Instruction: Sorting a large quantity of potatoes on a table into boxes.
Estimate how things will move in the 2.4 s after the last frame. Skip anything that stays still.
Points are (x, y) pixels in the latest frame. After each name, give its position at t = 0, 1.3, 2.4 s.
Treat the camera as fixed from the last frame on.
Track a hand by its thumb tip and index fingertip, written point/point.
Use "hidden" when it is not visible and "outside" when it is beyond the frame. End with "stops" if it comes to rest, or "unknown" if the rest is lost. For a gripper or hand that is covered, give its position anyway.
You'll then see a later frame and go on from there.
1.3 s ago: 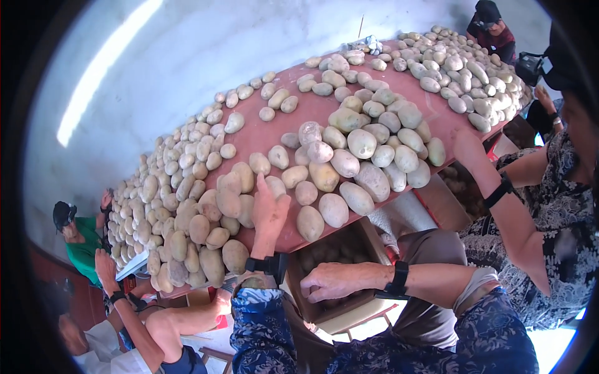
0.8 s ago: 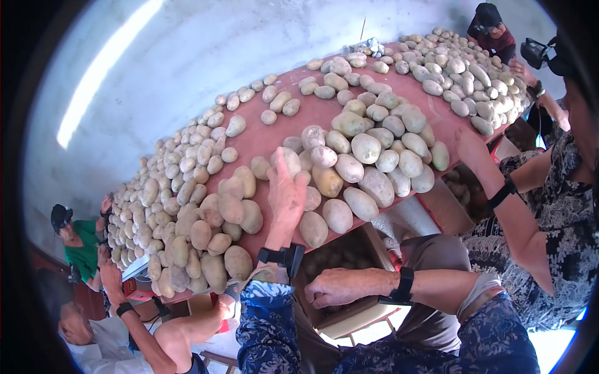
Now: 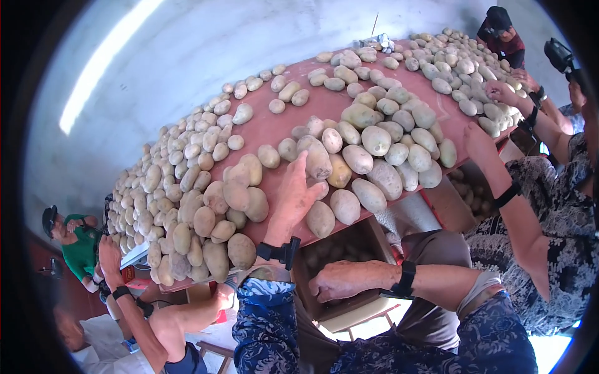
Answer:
left hand: (323, 187)/(305, 152) (306, 202)/(290, 178) (284, 174)/(272, 161)
right hand: (321, 299)/(321, 294) (321, 294)/(316, 284) (331, 288)/(324, 278)

